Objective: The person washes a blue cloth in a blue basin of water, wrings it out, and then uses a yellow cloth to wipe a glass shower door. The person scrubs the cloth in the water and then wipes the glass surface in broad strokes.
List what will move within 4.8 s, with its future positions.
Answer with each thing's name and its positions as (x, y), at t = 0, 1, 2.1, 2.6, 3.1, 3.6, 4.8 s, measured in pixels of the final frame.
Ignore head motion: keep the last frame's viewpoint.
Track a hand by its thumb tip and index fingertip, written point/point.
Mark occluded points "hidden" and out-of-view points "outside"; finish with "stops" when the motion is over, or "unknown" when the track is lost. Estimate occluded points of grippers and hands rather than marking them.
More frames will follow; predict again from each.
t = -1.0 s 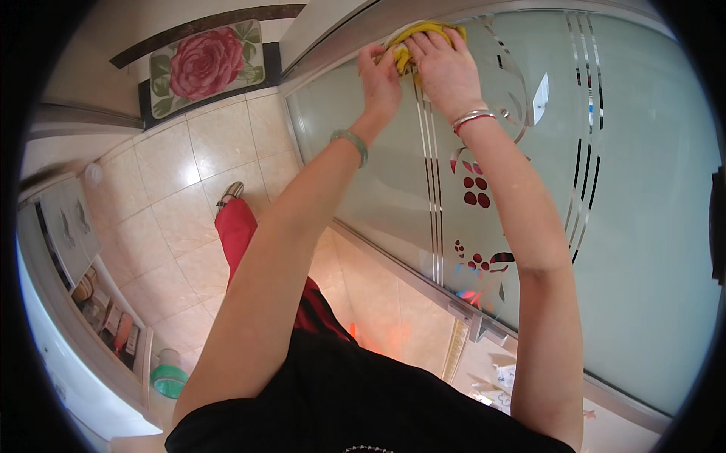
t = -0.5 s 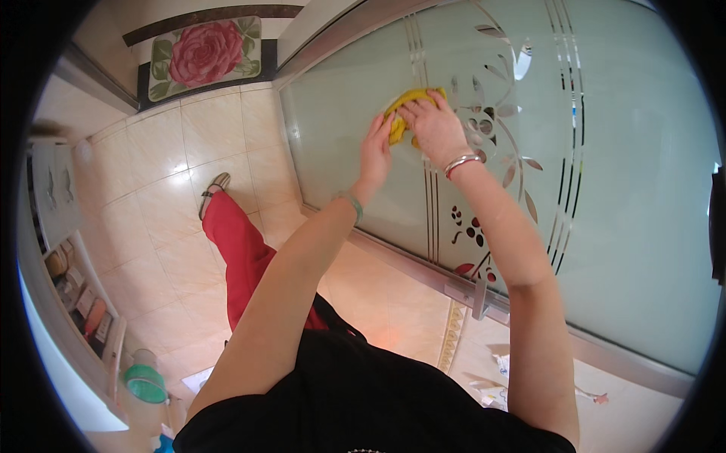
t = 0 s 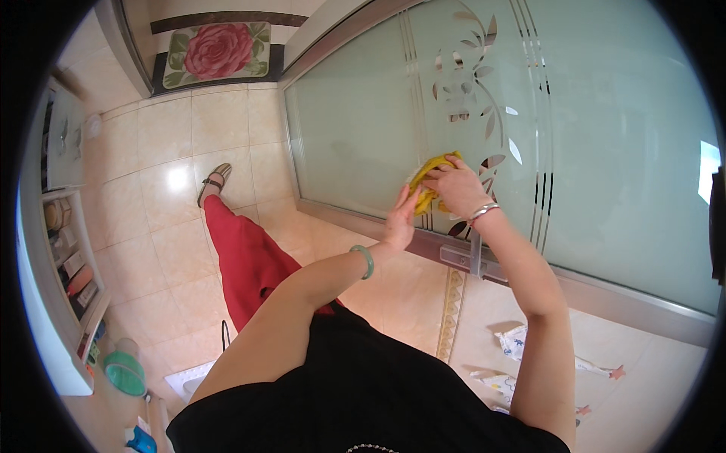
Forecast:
yellow cloth: (434, 179) (423, 52) (429, 207) (460, 196) (523, 117) (540, 27) (372, 63)
left hand: (411, 207)/(419, 186) (408, 70)/(406, 58) (414, 233)/(415, 210) (453, 217)/(447, 179) (504, 144)/(508, 108) (512, 38)/(515, 14) (370, 88)/(359, 72)
right hand: (442, 193)/(427, 183) (420, 59)/(416, 42) (421, 225)/(421, 205) (435, 202)/(446, 177) (504, 124)/(518, 99) (519, 24)/(526, 5) (361, 76)/(360, 64)

